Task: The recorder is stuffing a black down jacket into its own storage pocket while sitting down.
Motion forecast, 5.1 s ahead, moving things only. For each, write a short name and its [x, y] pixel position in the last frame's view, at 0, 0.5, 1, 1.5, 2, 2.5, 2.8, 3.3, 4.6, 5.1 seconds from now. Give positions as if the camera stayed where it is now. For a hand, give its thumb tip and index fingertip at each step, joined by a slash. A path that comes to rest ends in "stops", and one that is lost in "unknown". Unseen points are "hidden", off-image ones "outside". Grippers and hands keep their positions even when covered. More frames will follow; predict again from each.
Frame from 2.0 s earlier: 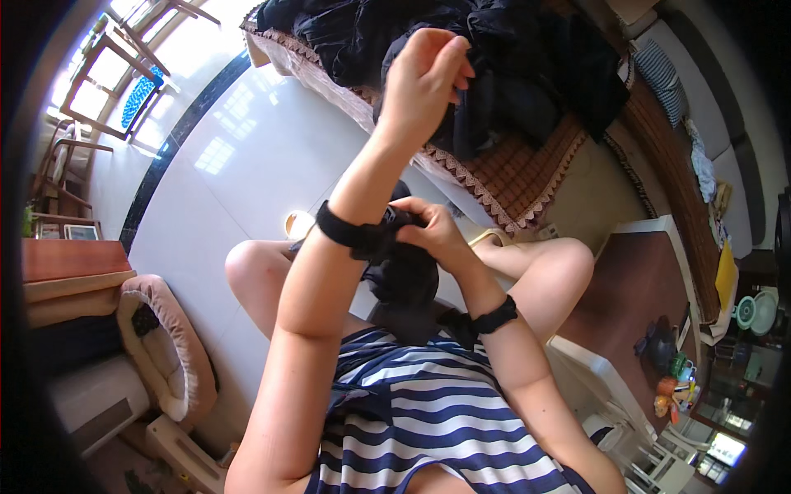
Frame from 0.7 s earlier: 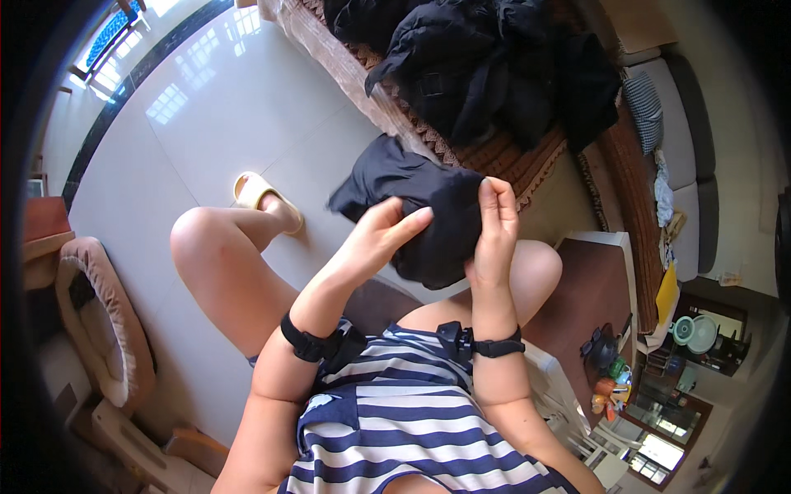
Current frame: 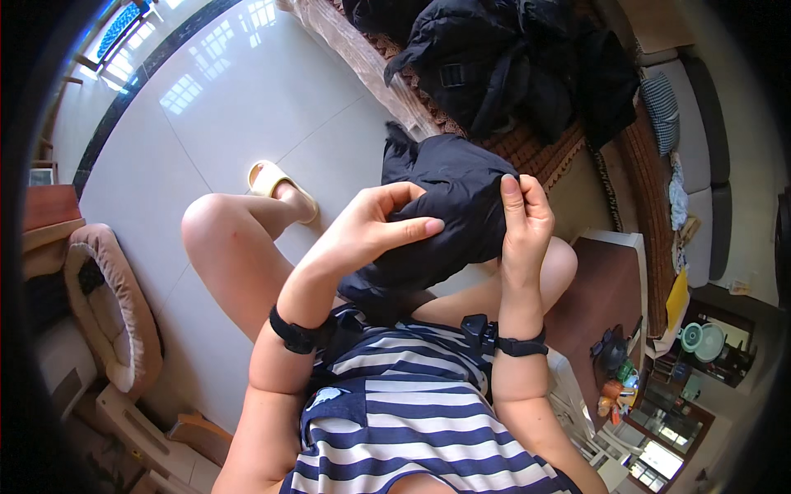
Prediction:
black padded down garment: [445, 205] [417, 179] [429, 183] [435, 183] [416, 157] [444, 190] [447, 184] [434, 185] [450, 207] [430, 171]
left hand: [438, 218]/[436, 206] [425, 197]/[439, 191] [445, 224]/[445, 212] [456, 220]/[456, 212] [424, 162]/[420, 163] [399, 163]/[421, 149] [415, 164]/[403, 131] [457, 202]/[437, 183] [409, 185]/[402, 172] [460, 205]/[439, 185]
right hand: [507, 174]/[506, 193] [463, 212]/[474, 200] [461, 205]/[475, 198] [476, 197]/[480, 190] [448, 194]/[454, 193] [499, 182]/[502, 175] [523, 190]/[522, 178] [469, 192]/[479, 182] [502, 195]/[504, 182] [471, 189]/[476, 174]

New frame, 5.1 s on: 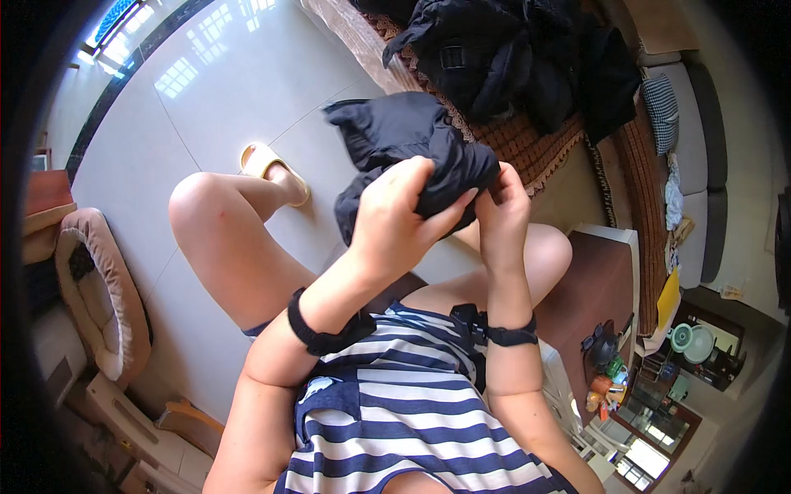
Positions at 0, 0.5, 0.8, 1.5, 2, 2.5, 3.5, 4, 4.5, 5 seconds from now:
black padded down garment: [426, 154] [433, 181] [420, 147] [447, 162] [442, 179] [441, 166] [432, 161] stops
left hand: [456, 189]/[436, 167] [434, 123]/[418, 113] [442, 146]/[425, 133] [539, 190]/[514, 186] [449, 111]/[449, 129] [433, 180]/[447, 142] [461, 187]/[446, 164] [461, 182]/[455, 162] [451, 184]/[447, 159] [459, 138]/[437, 120]
right hand: [468, 175]/[474, 160] [468, 179]/[466, 177] [495, 155]/[460, 161] [534, 166]/[506, 144] [475, 164]/[473, 152] [486, 193]/[501, 177] [460, 185]/[465, 173] [462, 181]/[466, 168] [471, 178]/[466, 173] [474, 162]/[458, 157]

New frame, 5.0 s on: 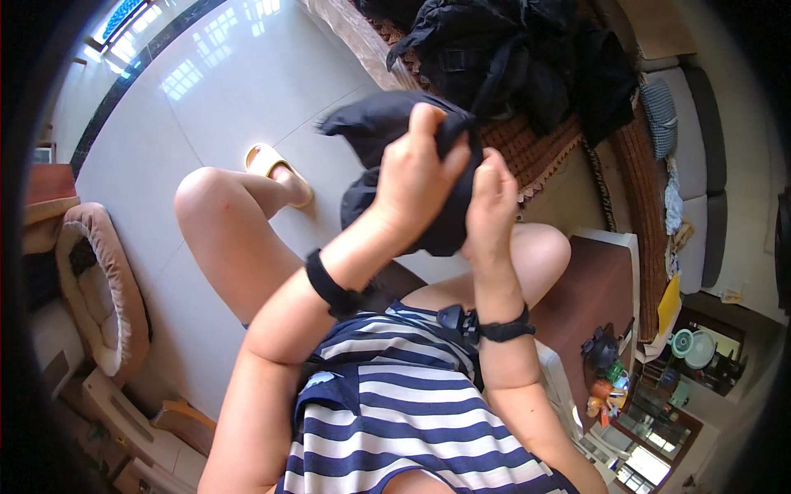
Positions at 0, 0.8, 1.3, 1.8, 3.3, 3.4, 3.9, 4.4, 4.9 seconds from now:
black padded down garment: [433, 154] [447, 183] [443, 152] [430, 173] [417, 148] [409, 160] [431, 167] [424, 165] [456, 170]
left hand: [463, 134]/[441, 116] [439, 161]/[430, 150] [420, 160]/[429, 122] [424, 151]/[423, 143] [467, 116]/[446, 117] [487, 152]/[464, 138] [425, 114]/[422, 97] [509, 168]/[492, 159] [457, 228]/[440, 182]
right hand: [477, 159]/[462, 154] [476, 174]/[478, 156] [525, 164]/[526, 163] [465, 182]/[472, 180] [476, 141]/[447, 134] [488, 135]/[472, 128] [504, 148]/[466, 139] [519, 169]/[498, 151] [541, 114]/[492, 105]

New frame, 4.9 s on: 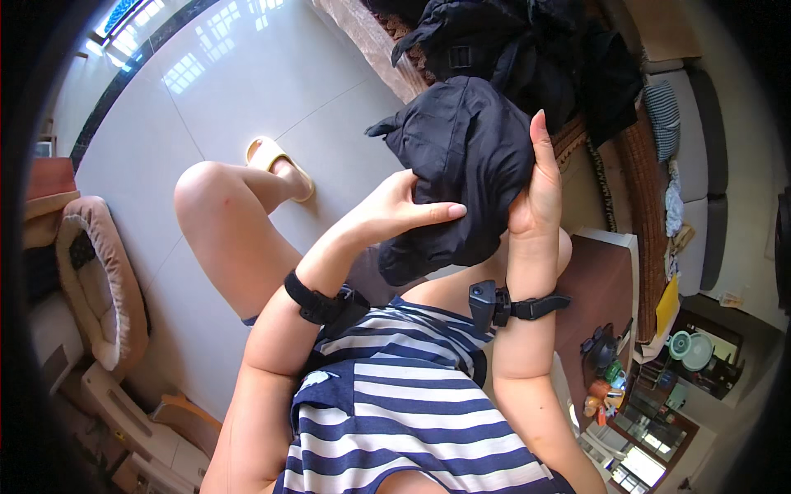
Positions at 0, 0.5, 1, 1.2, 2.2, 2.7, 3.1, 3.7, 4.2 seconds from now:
black padded down garment: [457, 167] [437, 165] [435, 189] [440, 194] [433, 176] [422, 207] [435, 206] [424, 162] [428, 170]
left hand: [457, 224]/[441, 179] [433, 169]/[435, 153] [421, 178]/[429, 159] [432, 182]/[432, 159] [416, 162]/[424, 157] [411, 157]/[408, 139] [432, 189]/[437, 172] [439, 203]/[444, 183] [423, 174]/[425, 166]
right hand: [543, 112]/[494, 102] [490, 176]/[492, 153] [473, 185]/[487, 164] [466, 185]/[478, 171] [486, 177]/[492, 163] [466, 183]/[466, 188] [480, 163]/[478, 151] [467, 189]/[470, 176] [489, 178]/[491, 171]

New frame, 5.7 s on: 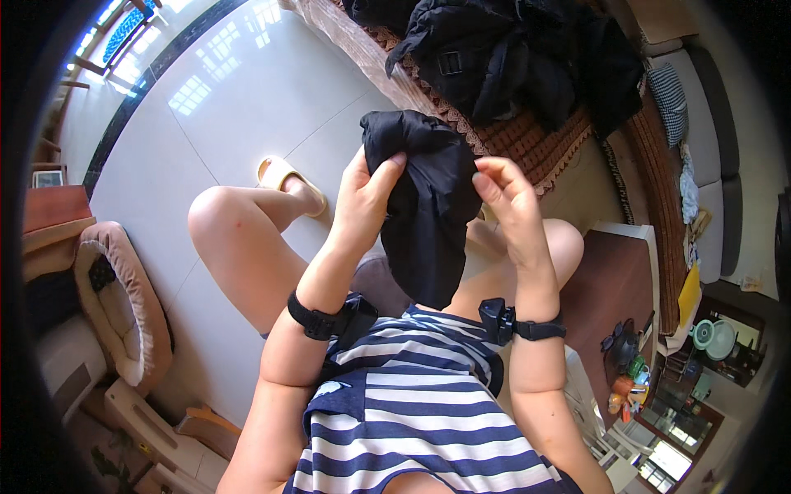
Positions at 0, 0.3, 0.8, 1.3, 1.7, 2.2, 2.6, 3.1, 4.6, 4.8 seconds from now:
black padded down garment: [426, 198] [417, 187] [427, 190] [434, 192] [425, 191] [430, 205] [426, 199] [426, 198] [425, 180] [422, 179]
left hand: [401, 154]/[408, 139] [406, 169]/[403, 134] [414, 164]/[408, 141] [439, 191]/[422, 156] [405, 170]/[404, 146] [423, 180]/[420, 165] [403, 161]/[415, 168] [445, 195]/[433, 167] [418, 185]/[415, 148] [428, 185]/[423, 164]
right hand: [481, 168]/[476, 159] [449, 198]/[455, 180] [465, 183]/[457, 164] [466, 185]/[462, 172] [468, 186]/[465, 187] [454, 188]/[458, 181] [468, 180]/[466, 173] [465, 173]/[470, 182] [477, 164]/[456, 165] [449, 168]/[455, 159]

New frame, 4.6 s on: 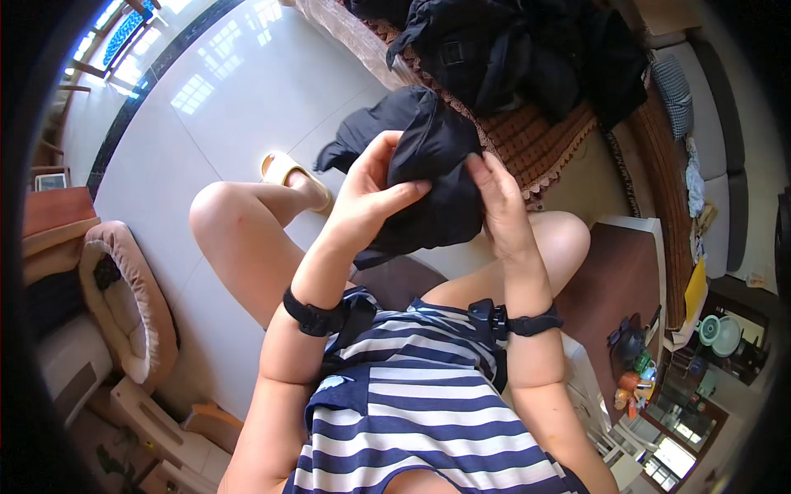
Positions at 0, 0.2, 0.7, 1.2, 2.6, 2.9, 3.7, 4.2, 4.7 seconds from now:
black padded down garment: [426, 173] [423, 172] [414, 187] [413, 199] [410, 165] [438, 158] [310, 116] [505, 136] [502, 176]
left hand: [420, 178]/[416, 141] [430, 178]/[424, 157] [417, 176]/[421, 161] [396, 129]/[404, 132] [356, 106]/[374, 92] [407, 161]/[409, 123] [166, 106]/[198, 67] [355, 113]/[378, 104] [463, 179]/[470, 153]
right hand: [479, 157]/[458, 158] [450, 160]/[457, 151] [439, 190]/[453, 174] [457, 167]/[460, 152] [441, 186]/[457, 124] [480, 137]/[471, 130] [429, 199]/[419, 167] [654, 110]/[654, 94] [501, 176]/[506, 155]

